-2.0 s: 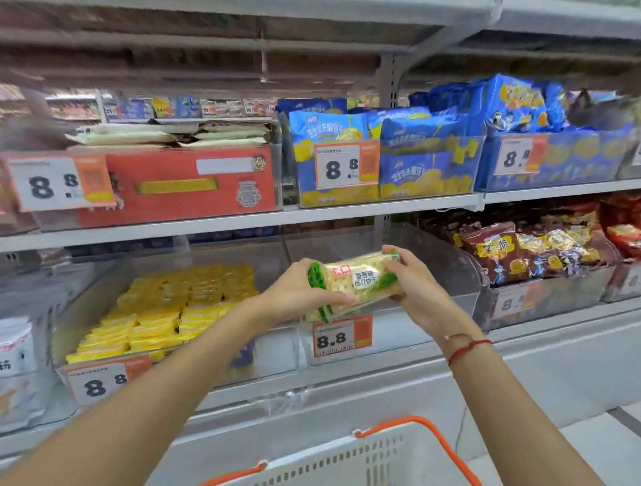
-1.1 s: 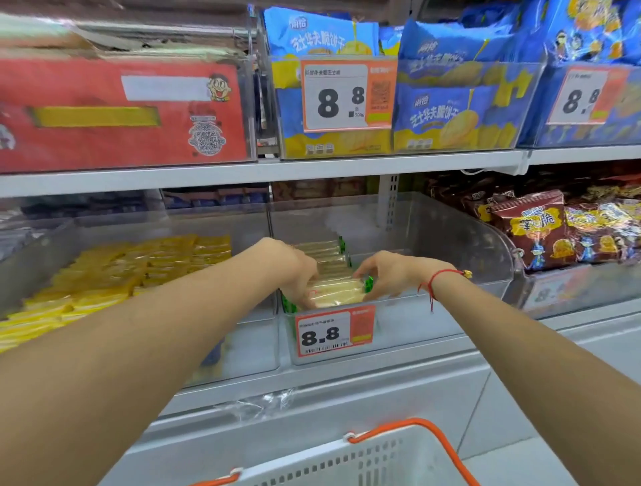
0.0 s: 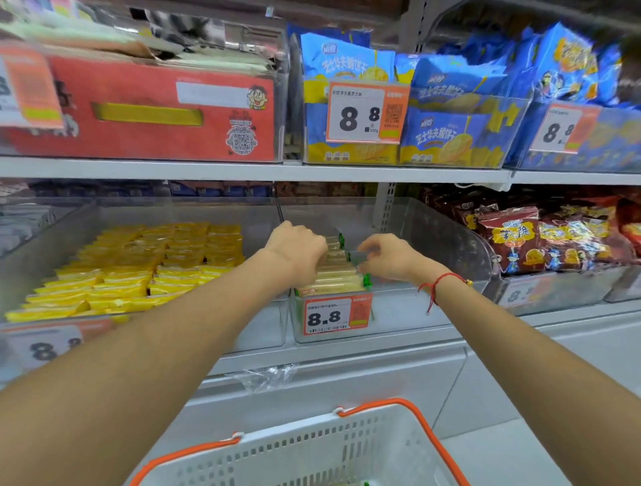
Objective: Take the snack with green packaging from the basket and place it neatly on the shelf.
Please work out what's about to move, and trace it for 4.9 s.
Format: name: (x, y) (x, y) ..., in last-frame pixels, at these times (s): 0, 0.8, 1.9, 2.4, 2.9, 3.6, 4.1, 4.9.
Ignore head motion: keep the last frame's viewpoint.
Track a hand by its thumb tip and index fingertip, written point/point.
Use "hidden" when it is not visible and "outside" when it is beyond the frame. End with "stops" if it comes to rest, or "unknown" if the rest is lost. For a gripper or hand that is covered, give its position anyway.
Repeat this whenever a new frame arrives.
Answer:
left hand: (313, 261)/(320, 256) outside outside outside outside outside outside outside
right hand: (357, 269)/(356, 252) outside outside outside outside outside outside outside/(288, 461)

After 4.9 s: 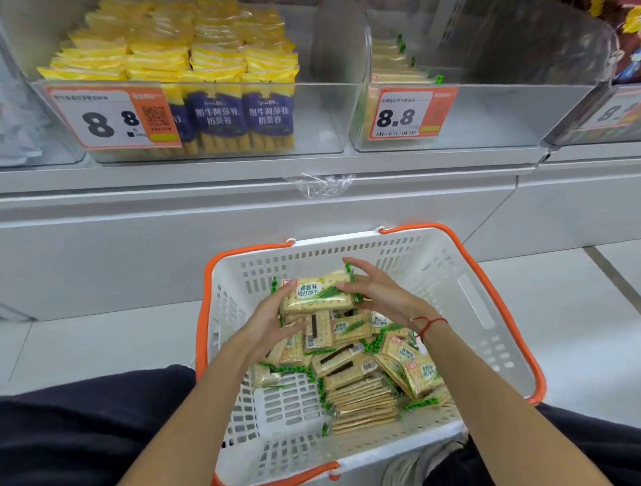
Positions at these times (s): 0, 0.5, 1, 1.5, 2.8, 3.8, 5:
green-edged cracker packs: (317, 293) (302, 299) (288, 303) (340, 292) outside (437, 61) (439, 59)
left hand: (299, 281)/(305, 285) (279, 300)/(284, 297) (258, 295)/(257, 293) (300, 262)/(306, 267) outside (420, 53)/(428, 24) (424, 61)/(428, 62)
right hand: (334, 285)/(338, 259) (358, 340)/(360, 318) (386, 330)/(402, 320) (370, 312)/(348, 263) (519, 32)/outside (451, 69)/(457, 18) (459, 76)/(447, 75)

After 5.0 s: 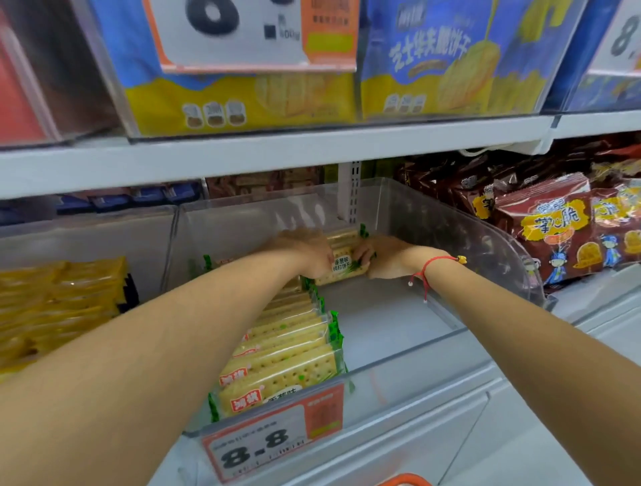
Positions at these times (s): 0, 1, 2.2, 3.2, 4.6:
left hand: (323, 263)/(331, 256) outside outside outside outside
right hand: (369, 269)/(357, 265) outside outside outside outside

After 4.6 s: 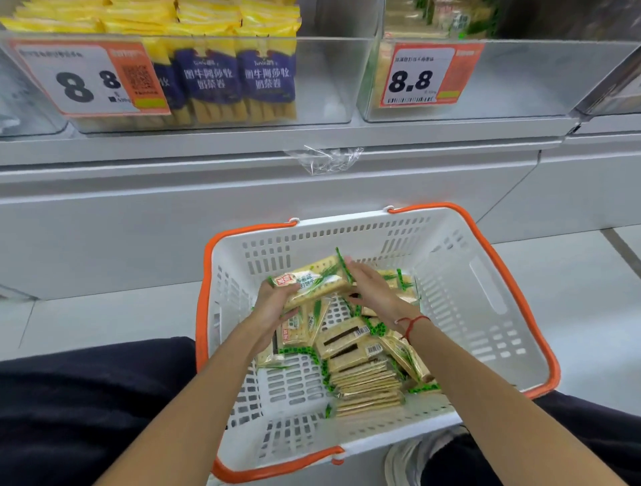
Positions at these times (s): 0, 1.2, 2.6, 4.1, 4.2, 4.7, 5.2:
green-edged cracker packs: (311, 282) (301, 237) (387, 208) (478, 26) (475, 27) (468, 30) (468, 34)
left hand: (298, 285)/(288, 279) (277, 241)/(272, 232) (363, 221)/(355, 206) (470, 22)/outside (461, 26)/outside (464, 12)/(473, 5) (460, 29)/(467, 33)
right hand: (341, 262)/(341, 268) (411, 249)/(417, 238) (410, 221)/(408, 178) (485, 45)/outside (485, 42)/outside (486, 36)/outside (488, 43)/(473, 56)

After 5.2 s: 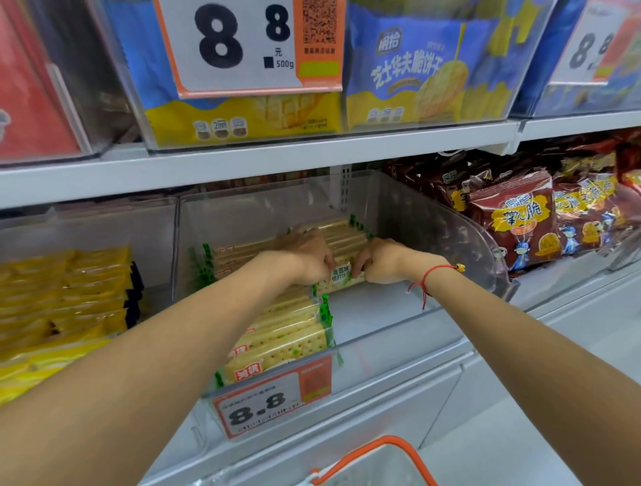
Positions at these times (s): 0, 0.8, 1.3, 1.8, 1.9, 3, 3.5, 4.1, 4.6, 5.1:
green-edged cracker packs: (340, 270) (344, 256) stops
left hand: (330, 268)/(340, 266) (225, 372)/(239, 341) outside outside outside outside outside outside outside outside
right hand: (362, 271)/(355, 277) (346, 371)/(335, 373) outside outside outside outside outside outside outside outside

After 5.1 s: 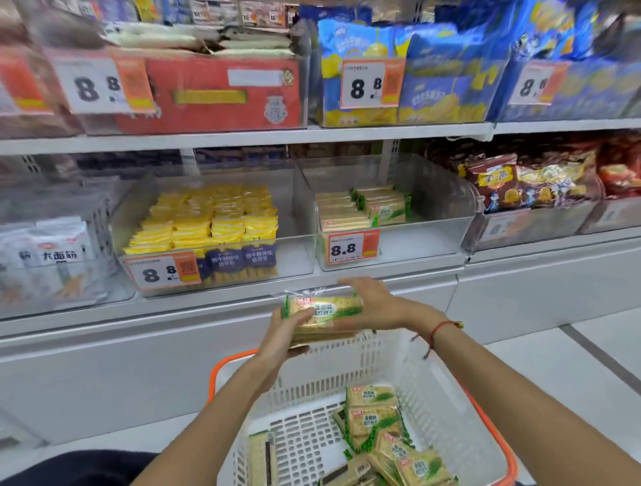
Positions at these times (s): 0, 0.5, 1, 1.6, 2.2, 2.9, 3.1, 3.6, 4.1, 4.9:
green-edged cracker packs: (324, 313) (385, 227) (412, 187) (394, 219) (395, 219) (396, 222) (399, 220) (398, 216) (398, 216) hidden
left hand: (314, 309)/(301, 305) (378, 224)/(355, 214) (409, 198)/(384, 180) (389, 219)/(371, 204) (382, 214)/(390, 202) (380, 212)/(386, 217) (385, 213)/(388, 215) (355, 227)/(361, 227) (264, 381)/(276, 383) outside/(264, 456)
right hand: (327, 323)/(335, 280) (401, 238)/(393, 220) (424, 202)/(421, 167) (404, 226)/(402, 196) (412, 212)/(400, 197) (409, 222)/(400, 210) (413, 221)/(404, 205) (390, 249)/(390, 247) (346, 404)/(345, 411) outside/(332, 462)

